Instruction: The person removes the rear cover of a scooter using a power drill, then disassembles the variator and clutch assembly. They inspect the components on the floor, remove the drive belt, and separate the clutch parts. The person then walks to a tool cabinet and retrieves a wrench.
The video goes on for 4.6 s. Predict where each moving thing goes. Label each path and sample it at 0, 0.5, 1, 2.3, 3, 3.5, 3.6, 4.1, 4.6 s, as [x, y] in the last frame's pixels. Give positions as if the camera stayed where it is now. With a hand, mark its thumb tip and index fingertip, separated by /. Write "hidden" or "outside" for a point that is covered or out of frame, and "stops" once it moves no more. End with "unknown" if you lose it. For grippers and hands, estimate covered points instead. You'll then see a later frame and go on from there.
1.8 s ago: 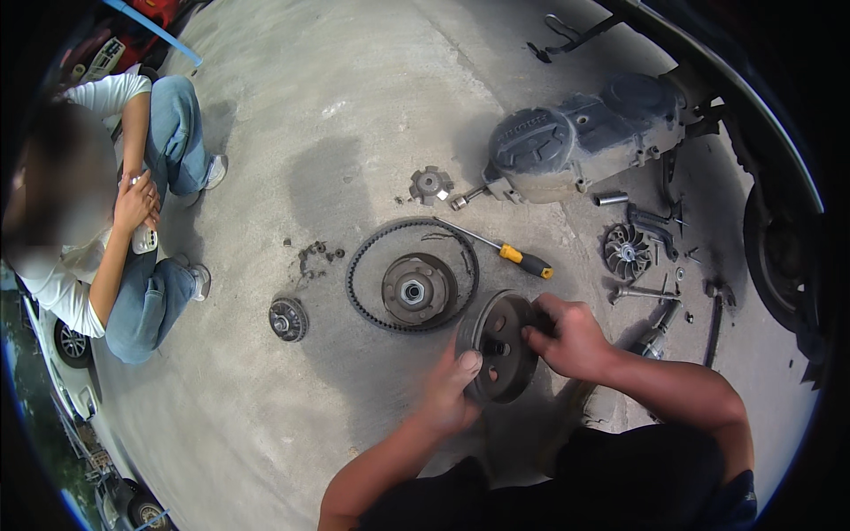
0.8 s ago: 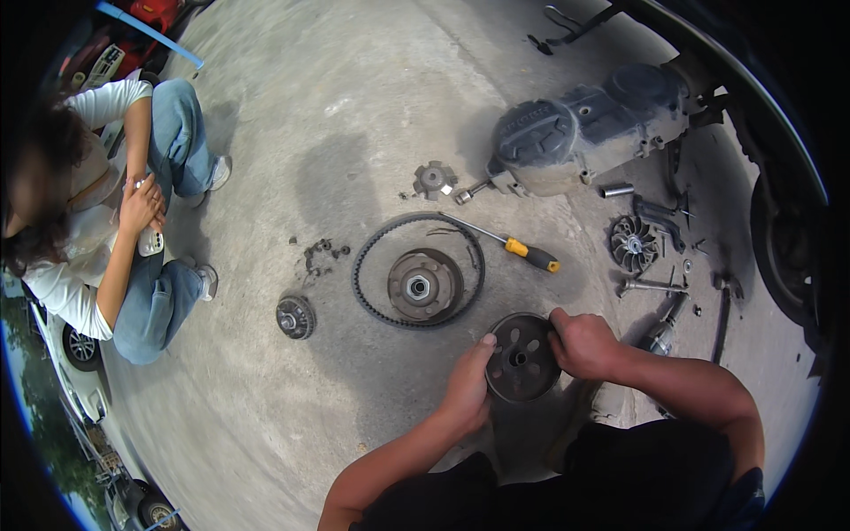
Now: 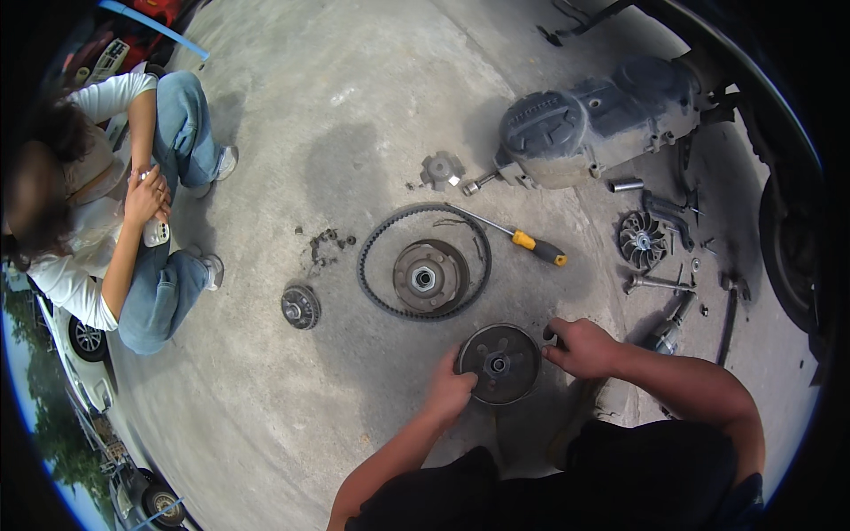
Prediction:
round metal clutch bell: [499, 364] [387, 398] [382, 390] stops
clutch and pulley assembly: [429, 276] [429, 276] [433, 282] [467, 282] [462, 284] [460, 301] [463, 299] [465, 278] [476, 282]
left hand: [472, 379]/[472, 344] [369, 398]/[376, 371] [439, 331]/[412, 313] [458, 307]/[452, 301] [395, 305]/[408, 300] [437, 304]/[424, 293] [448, 302]/[421, 293] [443, 273]/[428, 281] [440, 284]/[436, 296]
right hand: [549, 354]/[554, 335] [504, 305]/[464, 264] [467, 302]/[410, 264] [485, 317]/[457, 246] [482, 321]/[456, 249] [424, 262]/[469, 291] [433, 252]/[476, 284] [452, 258]/[483, 254] [481, 262]/[502, 259]

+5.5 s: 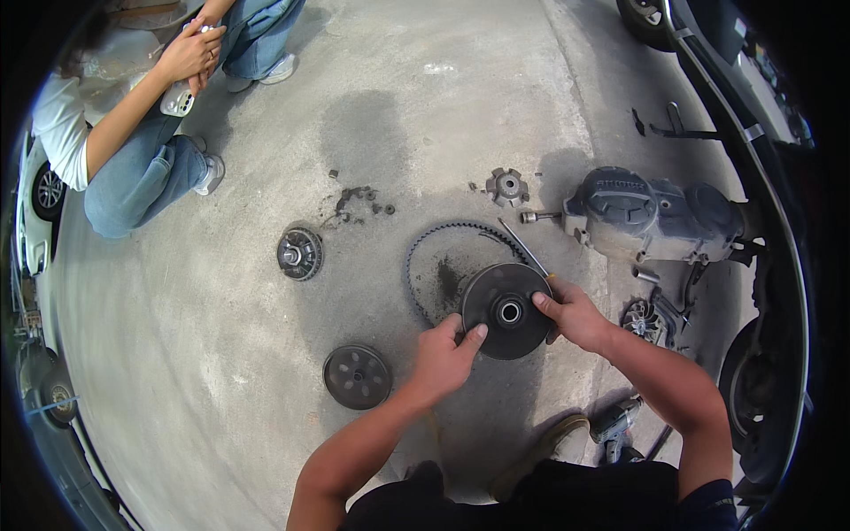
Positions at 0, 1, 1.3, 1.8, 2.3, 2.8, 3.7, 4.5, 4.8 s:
clutch and pulley assembly: [507, 311] [526, 350] [536, 346] [541, 354] [526, 378] [532, 381] [534, 396] [523, 399] [523, 399]
left hand: [481, 329]/[467, 339] [494, 358]/[504, 350] [512, 366]/[507, 351] [517, 376]/[511, 351] [487, 394]/[490, 358] [488, 386]/[501, 354] [498, 425]/[516, 411] [425, 346]/[441, 314] [419, 347]/[428, 310]
right hand: [533, 302]/[534, 302] [562, 374]/[555, 359] [567, 371]/[565, 355] [566, 384]/[564, 370] [565, 412]/[557, 400] [544, 399]/[552, 374] [543, 420]/[543, 420] [547, 366]/[550, 364] [548, 354]/[549, 352]

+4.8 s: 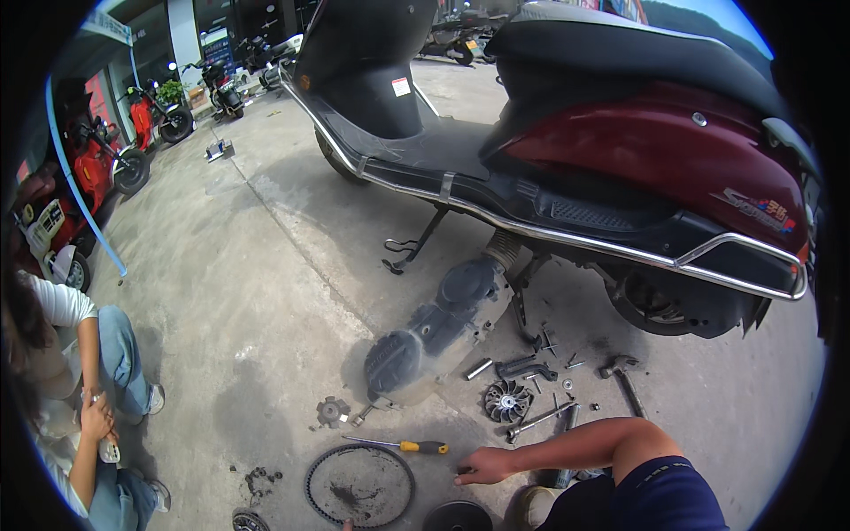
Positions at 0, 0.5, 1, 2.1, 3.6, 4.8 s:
left hand: outside/[347, 519] outside unknown
right hand: [455, 482]/[464, 475] [421, 442]/[429, 429] unknown

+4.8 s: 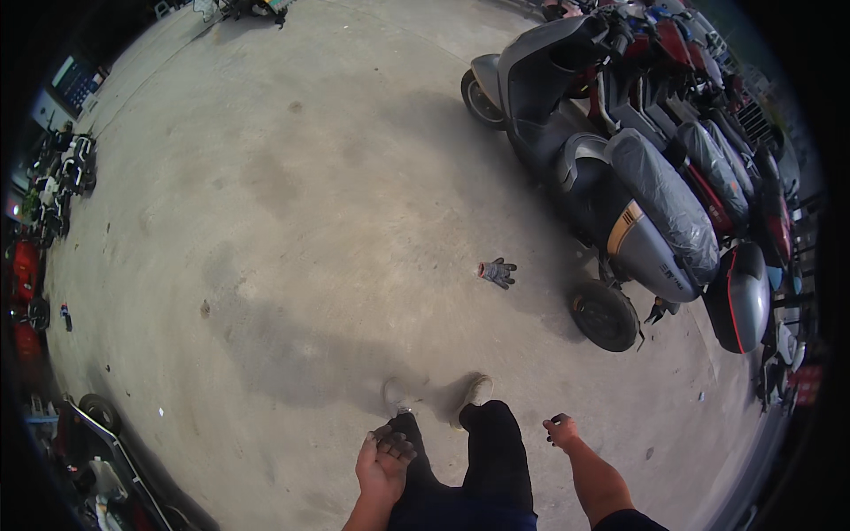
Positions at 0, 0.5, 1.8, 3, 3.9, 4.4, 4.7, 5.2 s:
gray work glove with orange cuff: [498, 272] [498, 272] [289, 121] [185, 49] [177, 28] [172, 13] [184, 3] outside
left hand: [369, 436]/[389, 431] [438, 400]/[439, 406] [256, 75]/[258, 75] [159, 28]/[164, 26] [160, 13]/[160, 14] [164, 1]/[167, 0] outside outside
right hand: [542, 422]/[549, 423] [486, 297]/[490, 285] [275, 68]/[278, 69] [173, 26]/[172, 27] [164, 15]/[166, 14] [166, 1]/[165, 2] outside outside

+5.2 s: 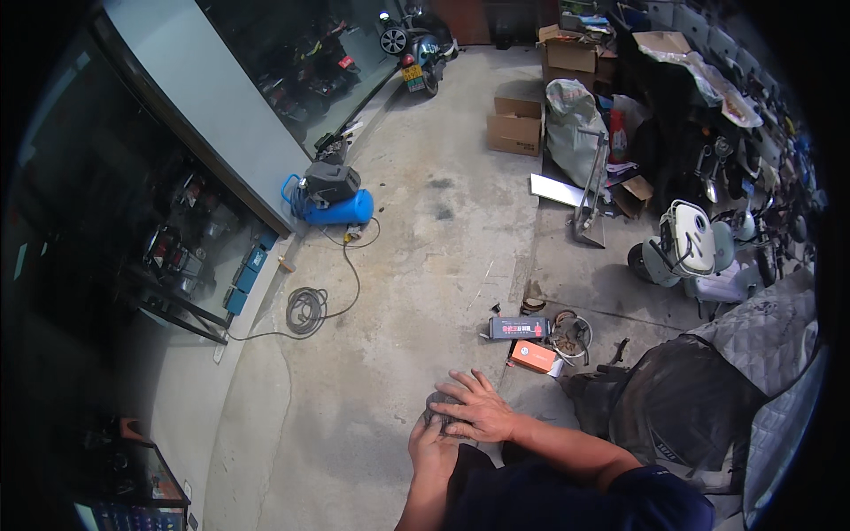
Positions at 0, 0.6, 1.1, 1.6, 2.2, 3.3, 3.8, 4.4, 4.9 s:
gray work glove with orange cuff: [442, 409] [343, 204] [376, 117] [406, 74] [436, 41] [468, 10] [474, 6] [481, 2] [482, 2]
left hand: [441, 416]/[445, 400] [330, 201]/[342, 202] [374, 116]/[374, 114] [404, 75]/[402, 73] [434, 40]/[433, 39] [467, 10]/[468, 9] [473, 6]/[473, 5] [481, 2]/[480, 1] [481, 2]/[480, 1]
right hand: [449, 434]/[437, 407] [532, 313]/[546, 317] [492, 196]/[497, 202] [488, 135]/[491, 138] [500, 79]/[502, 82] [515, 41]/[517, 43] [509, 23]/[511, 25] outside outside

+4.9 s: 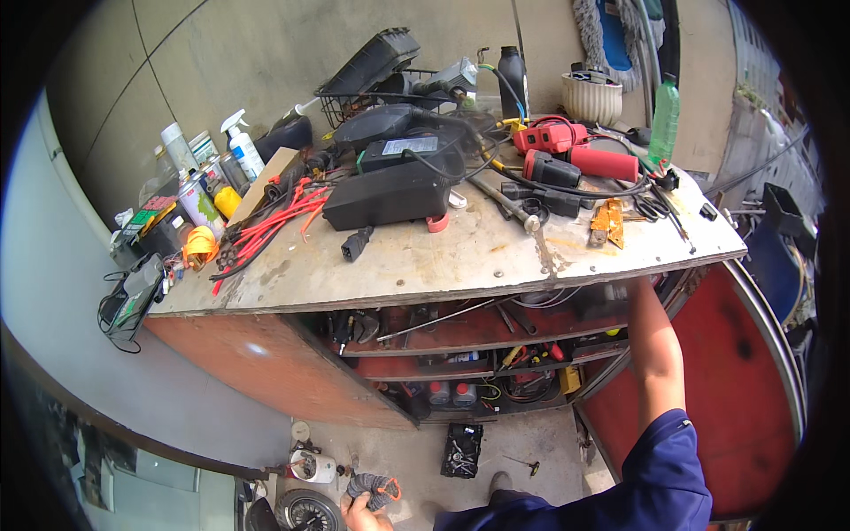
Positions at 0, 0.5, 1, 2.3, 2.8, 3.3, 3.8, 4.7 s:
gray work glove with orange cuff: [373, 490] [378, 486] [383, 483] [383, 497] [386, 512] [401, 522] [416, 525] [415, 520]
wire brush with red handle: hidden hidden hidden [379, 457] [384, 474] [395, 483] [407, 492] [406, 488]
left hand: [367, 497]/[356, 484] [372, 490]/[365, 479] [376, 488]/[376, 477] [395, 489]/[382, 478] [395, 509]/[383, 497] [407, 515]/[398, 510] [422, 518]/[419, 518] [420, 515]/[416, 514]
right hand: [617, 242]/[621, 229] [615, 244]/[617, 230] [599, 248]/[596, 232] [375, 444]/[384, 421] [408, 459]/[417, 445] [495, 352]/[504, 330] [531, 239]/[544, 225] [469, 250]/[473, 232]

